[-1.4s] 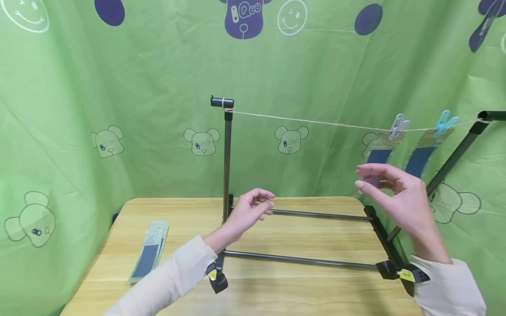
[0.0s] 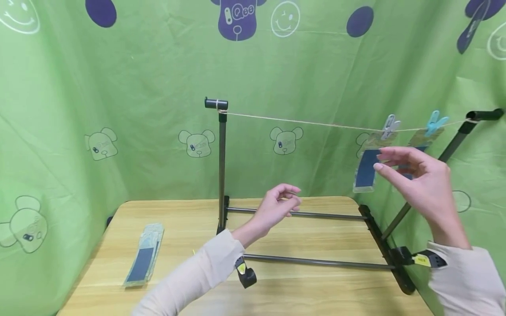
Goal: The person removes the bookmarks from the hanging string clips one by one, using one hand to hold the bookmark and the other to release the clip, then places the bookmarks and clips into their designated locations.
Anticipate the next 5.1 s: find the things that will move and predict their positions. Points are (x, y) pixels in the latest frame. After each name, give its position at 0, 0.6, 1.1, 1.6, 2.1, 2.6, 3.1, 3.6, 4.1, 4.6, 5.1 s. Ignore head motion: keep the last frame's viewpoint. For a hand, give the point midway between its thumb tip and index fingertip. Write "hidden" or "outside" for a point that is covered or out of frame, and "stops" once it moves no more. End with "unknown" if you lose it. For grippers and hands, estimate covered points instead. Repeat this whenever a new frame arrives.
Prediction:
left hand: (312, 196) (325, 192) (333, 188) (339, 185) (349, 183) (357, 186) (359, 188) (360, 189) (363, 192) (364, 189) (367, 193)
right hand: (389, 160) (401, 148) (409, 140) (416, 133) (416, 129) (416, 127) (412, 124) (410, 122) (408, 121) (403, 121) (408, 121)

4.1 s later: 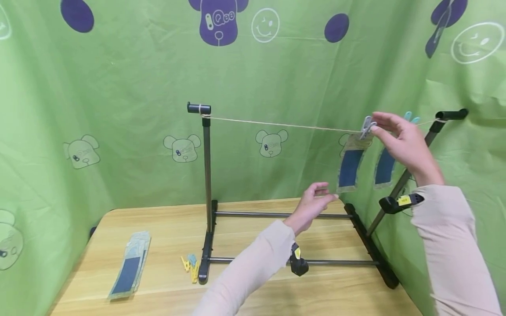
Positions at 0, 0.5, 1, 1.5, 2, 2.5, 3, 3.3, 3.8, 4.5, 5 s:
blue bookmark in clear sleeve: (351, 162) (351, 162) (351, 162) (352, 166) (350, 165) (351, 163) (348, 163) (346, 163) (340, 162) (335, 164) (337, 165)
grey clothespin: (367, 128) (366, 129) (369, 129) (371, 128) (371, 127) (375, 123) (378, 118) (378, 115) (376, 117) (376, 120) (375, 124)
left hand: (345, 190) (346, 188) (349, 192) (352, 195) (347, 195) (346, 193) (343, 192) (341, 192) (336, 191) (333, 194) (333, 195)
right hand: (383, 122) (379, 122) (383, 122) (385, 122) (384, 121) (389, 117) (393, 113) stops

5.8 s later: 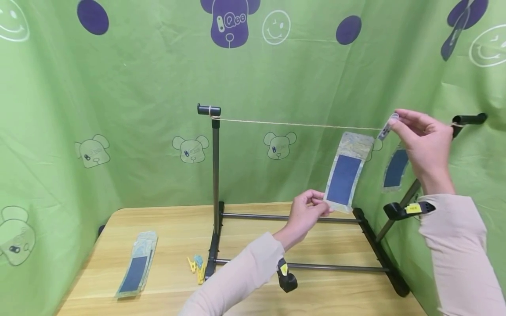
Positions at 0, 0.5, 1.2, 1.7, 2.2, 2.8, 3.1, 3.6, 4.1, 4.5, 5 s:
blue bookmark in clear sleeve: (345, 171) (339, 170) (337, 174) (332, 176) (324, 179) (313, 181) (308, 183) (295, 183) (283, 183) (270, 183) (256, 183)
grey clothespin: (387, 127) (386, 129) (385, 135) (382, 141) (377, 147) (370, 154) (366, 157) (355, 162) (343, 167) (337, 173) (327, 181)
left hand: (340, 202) (333, 202) (329, 206) (324, 209) (315, 212) (306, 214) (300, 215) (289, 216) (277, 216) (266, 215) (253, 216)
right hand: (403, 119) (402, 120) (400, 126) (398, 131) (392, 137) (385, 144) (381, 146) (369, 152) (358, 158) (351, 163) (340, 172)

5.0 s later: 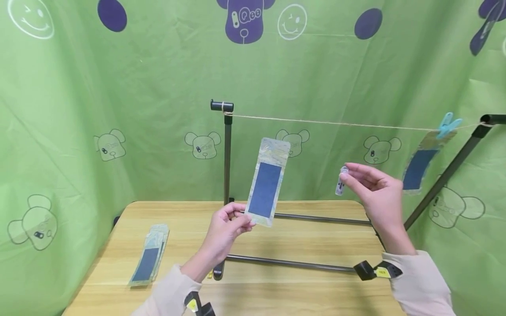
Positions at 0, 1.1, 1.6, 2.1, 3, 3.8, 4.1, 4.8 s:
blue bookmark in clear sleeve: (267, 181) (238, 197) (227, 207) (213, 217) (196, 226) (178, 238) (174, 240) (164, 247)
grey clothespin: (342, 181) (317, 200) (308, 208) (297, 217) (276, 233) (254, 247) (248, 250) (236, 259)
left hand: (263, 214) (237, 228) (226, 239) (215, 247) (199, 256) (183, 267) (179, 268) (168, 272)
right hand: (356, 172) (332, 190) (322, 199) (310, 209) (290, 226) (269, 237) (261, 242) (250, 249)

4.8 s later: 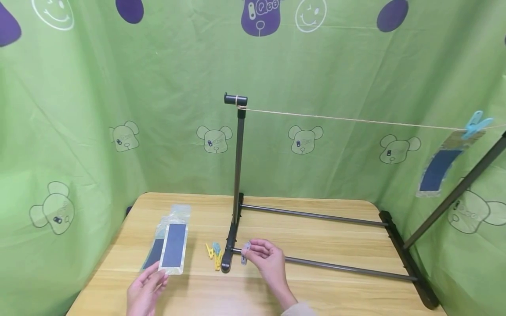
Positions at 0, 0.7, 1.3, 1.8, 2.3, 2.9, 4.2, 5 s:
blue bookmark in clear sleeve: (175, 239) (162, 243) (160, 247) (155, 251) (156, 251) (161, 250) (161, 250) (165, 247)
grey clothespin: (245, 254) (232, 261) (227, 259) (224, 261) (222, 264) (220, 264) (218, 268) (218, 269)
left hand: (178, 264) (164, 269) (158, 271) (154, 273) (153, 271) stops
right hand: (259, 245) (246, 252) (241, 252) (237, 252) (235, 255) (232, 256) (233, 255) (237, 248)

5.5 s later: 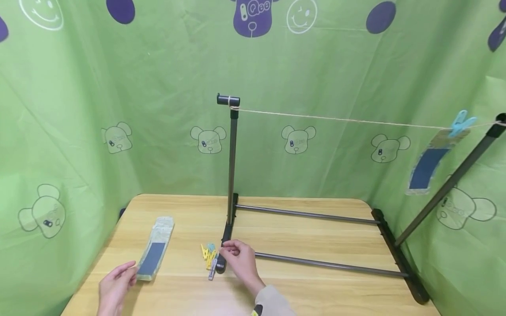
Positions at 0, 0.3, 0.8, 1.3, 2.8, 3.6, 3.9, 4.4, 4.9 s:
left hand: (153, 262) (159, 256) (167, 250) (181, 248) (219, 238) (239, 232) (247, 227) (261, 219) (274, 214)
right hand: (235, 245) (238, 245) (244, 245) (255, 245) (295, 236) (312, 229) (318, 225) (338, 215) (354, 206)

